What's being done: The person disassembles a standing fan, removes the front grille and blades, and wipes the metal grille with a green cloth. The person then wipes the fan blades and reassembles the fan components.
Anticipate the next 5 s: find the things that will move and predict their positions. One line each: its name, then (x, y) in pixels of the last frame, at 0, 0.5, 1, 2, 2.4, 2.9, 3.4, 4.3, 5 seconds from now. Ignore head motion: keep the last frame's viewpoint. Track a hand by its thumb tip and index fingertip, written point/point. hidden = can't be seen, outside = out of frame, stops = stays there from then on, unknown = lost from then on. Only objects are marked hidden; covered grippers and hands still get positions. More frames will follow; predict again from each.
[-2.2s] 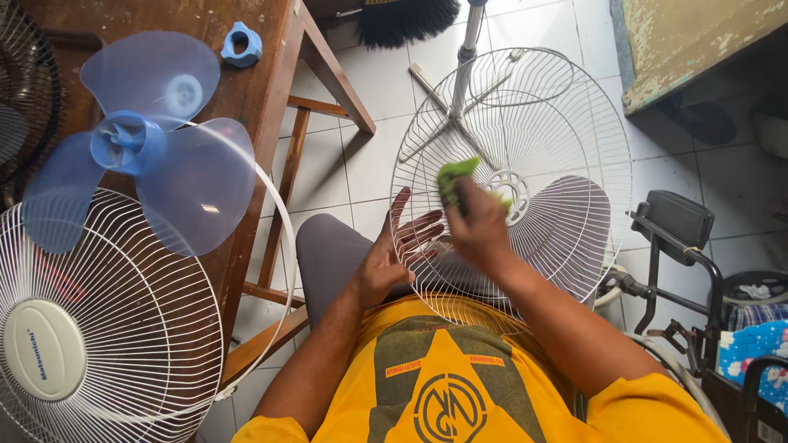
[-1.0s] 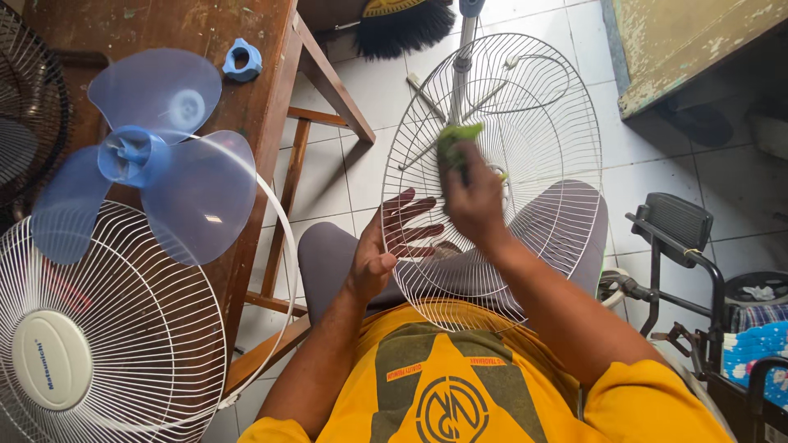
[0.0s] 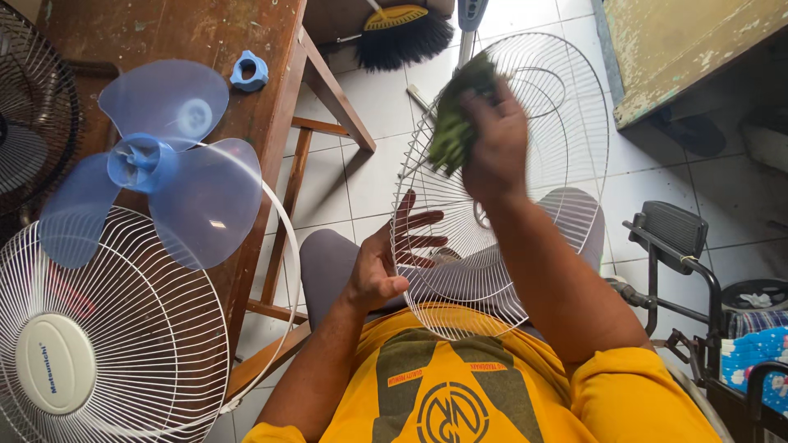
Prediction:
white wire rear fan grille: (497, 185) (476, 176) (467, 186) (454, 192) (461, 191) (467, 189) (463, 194) (469, 168) (442, 176)
green cloth: (459, 113) (426, 300) (580, 154) (520, 297) (504, 131) (501, 152) (514, 160) (543, 195) (588, 190)
left hand: (406, 285)/(426, 219) (381, 253)/(402, 206) (360, 233)/(381, 171) (353, 224)/(367, 174) (356, 241)/(374, 179) (371, 246)/(382, 184) (369, 248)/(378, 187) (354, 208)/(323, 185) (302, 196)/(325, 216)
right hand: (470, 99)/(466, 82) (441, 322)/(433, 316) (567, 179)/(576, 169) (513, 305)/(505, 298) (497, 148)/(504, 135) (488, 166)/(494, 161) (511, 169)/(513, 159) (577, 187)/(550, 153) (611, 153)/(604, 157)

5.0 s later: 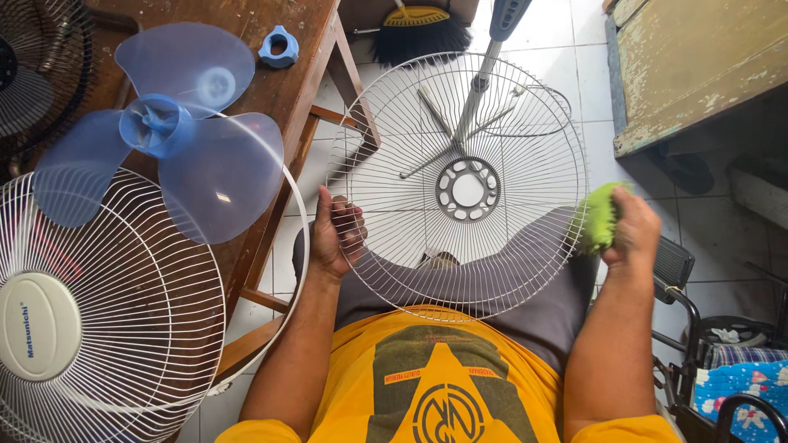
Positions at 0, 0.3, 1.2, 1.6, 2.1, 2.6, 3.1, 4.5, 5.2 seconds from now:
white wire rear fan grille: (461, 187) (458, 184) (465, 185) (468, 183) (470, 179) (482, 183) (466, 179) (493, 187) (515, 196)
green cloth: (597, 219) (578, 180) (498, 217) (564, 192) (477, 200) (549, 191) (467, 215) (456, 215) (494, 142)
left hand: (318, 189)/(338, 212) (341, 201)/(384, 195) (367, 211)/(398, 210) (359, 200)/(406, 207) (358, 200)/(416, 208) (363, 201)/(425, 212) (356, 192)/(419, 198) (378, 204)/(436, 227) (393, 214)/(467, 237)
right hand: (624, 186)/(616, 189) (575, 185)/(577, 170) (492, 243)/(493, 228) (561, 179)/(558, 168) (462, 219)/(471, 209) (563, 185)/(566, 181) (470, 230)/(479, 208) (444, 224)/(451, 214) (486, 160)/(490, 146)

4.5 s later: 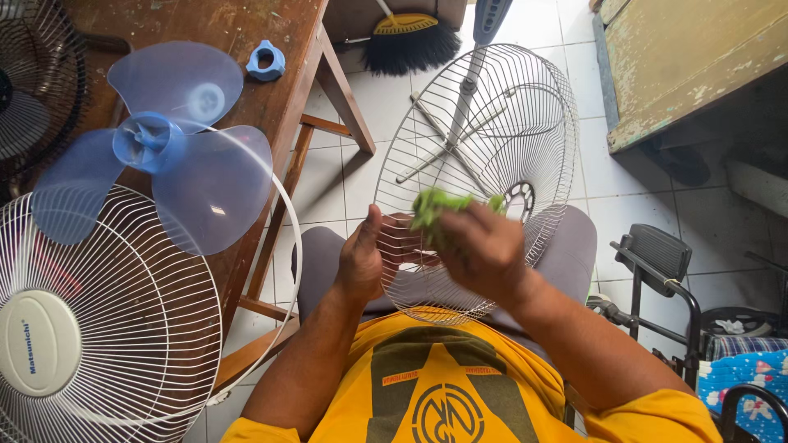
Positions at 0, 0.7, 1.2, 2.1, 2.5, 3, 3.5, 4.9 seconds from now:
white wire rear fan grille: (480, 185) (501, 192) (466, 178) (452, 190) (453, 188) (445, 196) (438, 208) (457, 200)
green cloth: (443, 214) (473, 140) (431, 274) (473, 256) (533, 165) (514, 186) (438, 256) (545, 168)
left hand: (368, 208)/(427, 228) (381, 216)/(458, 236) (364, 215)/(421, 223) (333, 197)/(383, 206) (336, 200)/(386, 211) (331, 199)/(376, 203) (330, 199)/(367, 198) (340, 215)/(379, 220)
right hand: (432, 224)/(438, 213) (466, 158)/(469, 144) (439, 297)/(434, 280) (474, 271)/(464, 255) (527, 174)/(534, 165) (510, 194)/(518, 185) (435, 280)/(436, 265) (545, 167)/(552, 165)

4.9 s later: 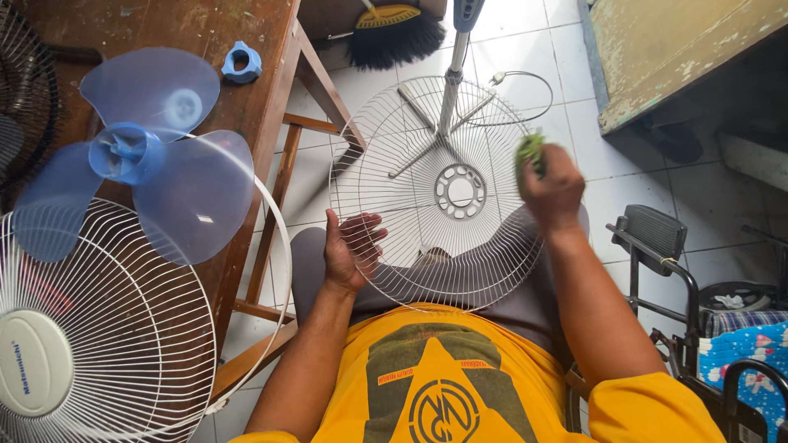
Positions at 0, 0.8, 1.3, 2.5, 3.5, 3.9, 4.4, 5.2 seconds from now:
white wire rear fan grille: (443, 193) (492, 192) (462, 181) (481, 198) (461, 186) (436, 205) (432, 213) (432, 215)
green cloth: (531, 156) (640, 127) (545, 180) (522, 65) (409, 186) (543, 136) (507, 182) (525, 178)
left hand: (326, 214)/(365, 217) (343, 212)/(366, 183) (319, 178)/(338, 215) (339, 181)/(352, 213) (331, 179)/(347, 209) (325, 209)/(336, 228) (336, 221)/(344, 235) (336, 221)/(345, 236)
right hand: (530, 156)/(537, 153) (644, 113)/(644, 119) (530, 180)/(542, 183) (511, 81)/(516, 71) (398, 210)/(393, 196) (548, 146)/(551, 141) (507, 187)/(513, 181) (521, 178)/(530, 172)

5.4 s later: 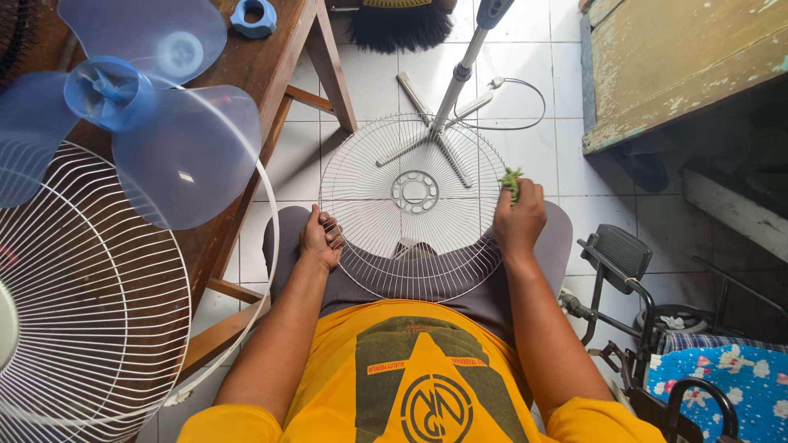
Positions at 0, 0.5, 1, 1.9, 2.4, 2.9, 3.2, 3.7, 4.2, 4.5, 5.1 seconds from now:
white wire rear fan grille: (417, 206) (421, 207) (428, 178) (445, 156) (447, 151) (479, 195) (488, 185) (490, 207) (482, 201) (481, 201) (473, 204)
green cloth: (510, 183) (427, 196) (382, 288) (437, 223) (375, 255) (588, 104) (463, 179) (625, 120) (586, 126) (584, 128) (592, 143)
left hand: (315, 202)/(322, 218) (322, 199)/(328, 217) (331, 172)/(336, 194) (338, 186)/(367, 211) (354, 201)/(388, 227) (383, 222)/(415, 253) (384, 219)/(425, 240) (354, 225)/(376, 262) (366, 208)/(336, 180) (467, 440)/(482, 378) outside
right hand: (508, 188)/(513, 183) (432, 207)/(427, 199) (392, 307)/(379, 290) (450, 238)/(443, 236) (380, 278)/(372, 264) (597, 92)/(598, 68) (459, 209)/(456, 191) (662, 113)/(646, 103) (616, 108)/(578, 103) (616, 111)/(575, 99) (622, 126)/(585, 106)

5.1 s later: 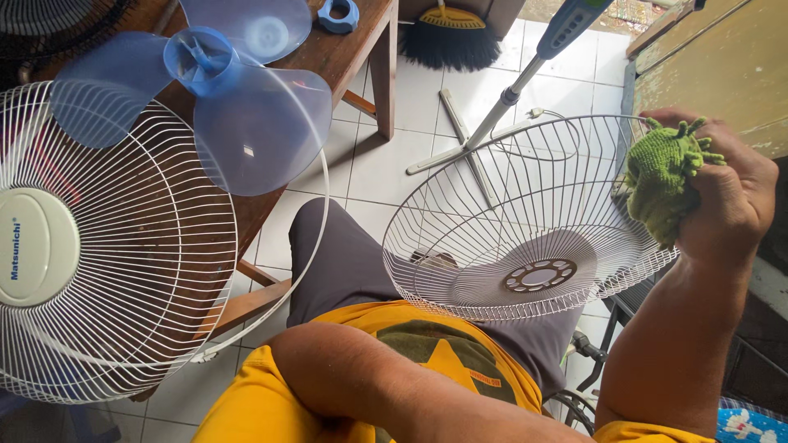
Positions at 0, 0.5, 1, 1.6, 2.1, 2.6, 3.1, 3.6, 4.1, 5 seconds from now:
white wire rear fan grille: (529, 221) (532, 221) (560, 227) (608, 242) (586, 226) (572, 224) (540, 216) (551, 212) (527, 191) (478, 190)
green cloth: (665, 180) (666, 180) (709, 181) (688, 118) (487, 227) (725, 138) (628, 168) (669, 240) (615, 231) (502, 234)
left hand: outside outside/(593, 441) (510, 147)/(510, 142) (475, 92)/(541, 129) (518, 139)/(506, 116) (472, 123)/(455, 150) (431, 120)/(426, 140) (409, 131)/(409, 153) (427, 196)/(440, 201) (406, 255)/(405, 211)
right hand: (701, 168)/(662, 144) (702, 174)/(662, 142) (776, 175)/(749, 157) (666, 125)/(664, 125) (484, 245)/(480, 229) (694, 153)/(708, 139) (617, 174)/(630, 164) (712, 230)/(678, 223) (601, 218)/(624, 217) (503, 252)/(507, 235)

